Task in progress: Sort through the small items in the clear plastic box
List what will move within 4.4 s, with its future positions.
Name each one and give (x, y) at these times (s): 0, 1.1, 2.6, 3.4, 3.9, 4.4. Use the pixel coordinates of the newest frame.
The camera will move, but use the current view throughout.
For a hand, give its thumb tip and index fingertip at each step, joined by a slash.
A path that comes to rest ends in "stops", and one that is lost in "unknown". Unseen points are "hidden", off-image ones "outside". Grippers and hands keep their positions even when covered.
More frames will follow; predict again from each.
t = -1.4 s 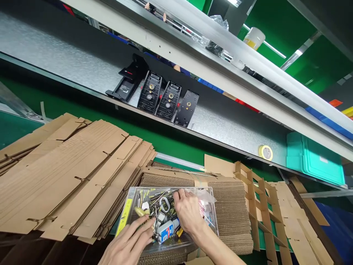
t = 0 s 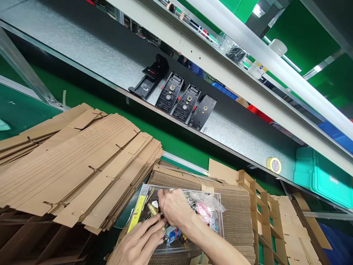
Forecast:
yellow-handled pliers: (153, 211) (167, 209) (167, 209) (167, 196) hidden hidden
left hand: (152, 239)/(165, 231) (174, 219)/(173, 215) (162, 237)/(173, 232) (153, 245)/(167, 236) stops
right hand: (164, 210)/(161, 197) (191, 217)/(184, 214) (178, 208)/(177, 209) (169, 209)/(166, 207) (151, 207)/(152, 205) (150, 205)/(151, 206)

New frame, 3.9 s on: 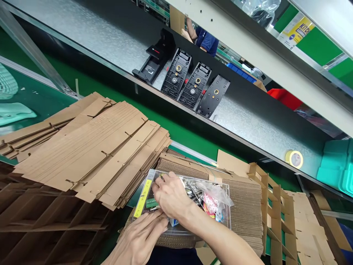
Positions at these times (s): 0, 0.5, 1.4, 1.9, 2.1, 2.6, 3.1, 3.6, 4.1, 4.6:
white and blue glue bottle: (173, 222) (173, 222) (173, 222) (173, 222) (173, 222) (173, 222) (173, 222) (173, 222) (183, 219) (199, 218)
thin metal bit: hidden hidden hidden (171, 196) (172, 200) (170, 206) hidden hidden hidden hidden
left hand: (155, 228)/(170, 222) (157, 230)/(170, 222) (158, 231)/(169, 223) (155, 204)/(165, 200) (157, 203)/(167, 199) (159, 206)/(166, 202) (156, 204)/(165, 200) (171, 217)/(182, 219) (170, 213)/(175, 216) (169, 213)/(173, 218)
right hand: (156, 192)/(158, 191) (155, 190)/(157, 192) (156, 191)/(158, 191) (182, 197)/(178, 195) (183, 204)/(178, 200) (180, 207)/(175, 204) (178, 199)/(173, 196) (193, 203)/(182, 196) (190, 223)/(191, 215) (202, 214)/(205, 218)

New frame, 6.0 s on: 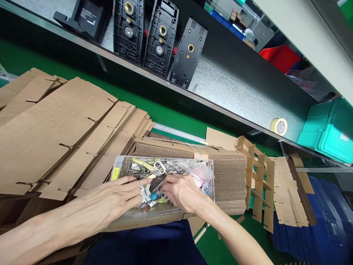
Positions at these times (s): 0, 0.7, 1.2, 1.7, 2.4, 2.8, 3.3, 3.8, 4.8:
yellow-handled pliers: (146, 167) (146, 167) (145, 167) (146, 168) (141, 163) (140, 163) (147, 168) (142, 172) (130, 179)
small clear plastic bag: (200, 172) (200, 172) (200, 172) (200, 172) (209, 169) (210, 170) (210, 168) (209, 167) (203, 166)
left hand: (134, 204)/(147, 200) (136, 204)/(146, 196) (134, 201)/(141, 197) (141, 199)/(139, 200) (154, 193)/(157, 188) (144, 188)/(151, 187) (166, 197)/(157, 198) (160, 202)/(156, 198) (150, 207)/(150, 201)
right hand: (165, 190)/(166, 195) (169, 179)/(168, 180) (161, 189)/(159, 194) (172, 190)/(168, 187) (184, 171)/(180, 168) (185, 169)/(183, 166) (184, 175)/(181, 173) (184, 172)/(181, 171) (181, 176)/(178, 168)

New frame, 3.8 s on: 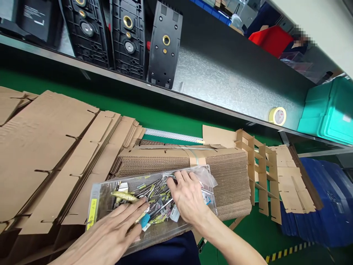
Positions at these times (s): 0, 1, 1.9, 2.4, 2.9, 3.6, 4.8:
yellow-handled pliers: (125, 197) (115, 204) (111, 204) stops
small clear plastic bag: (205, 177) (197, 178) (184, 184) (185, 201) (184, 202) (184, 207) (190, 214)
pink and red packet: hidden hidden hidden (194, 184) (193, 186) (189, 190) (190, 194)
left hand: (147, 234)/(145, 225) (138, 238)/(140, 227) (160, 224)/(166, 222) (173, 203)/(166, 207) (164, 206)/(167, 205) (167, 204)/(176, 198) (157, 204)/(170, 197)
right hand: (176, 187)/(173, 185) (173, 193)/(168, 185) (195, 193)/(194, 175) (193, 208)/(191, 189) (196, 208)/(193, 197) (186, 211)/(192, 186) (197, 192)/(195, 187)

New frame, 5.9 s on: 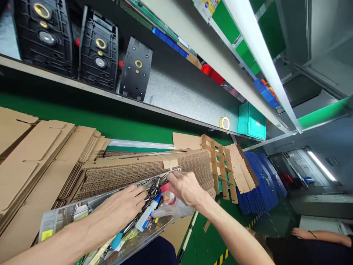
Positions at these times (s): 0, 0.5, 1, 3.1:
left hand: (140, 204)/(142, 204) (156, 202)/(159, 200) (168, 197)/(162, 197) (171, 186)/(176, 190)
right hand: (172, 184)/(171, 184) (186, 185)/(178, 184) (188, 187)/(181, 186) (194, 180)/(193, 177)

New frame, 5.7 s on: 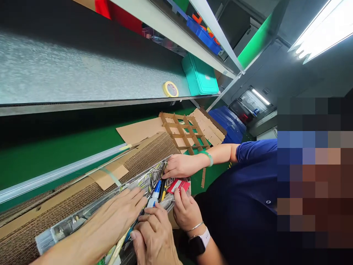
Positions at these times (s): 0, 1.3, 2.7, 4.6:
yellow-handled pliers: (117, 249) outside (118, 253) (118, 253)
left hand: (134, 204)/(145, 203) (108, 251)/(126, 237) unknown
right hand: (135, 233)/(134, 229) (138, 246)/(136, 239) (177, 210)/(164, 203) (148, 247)/(140, 241)

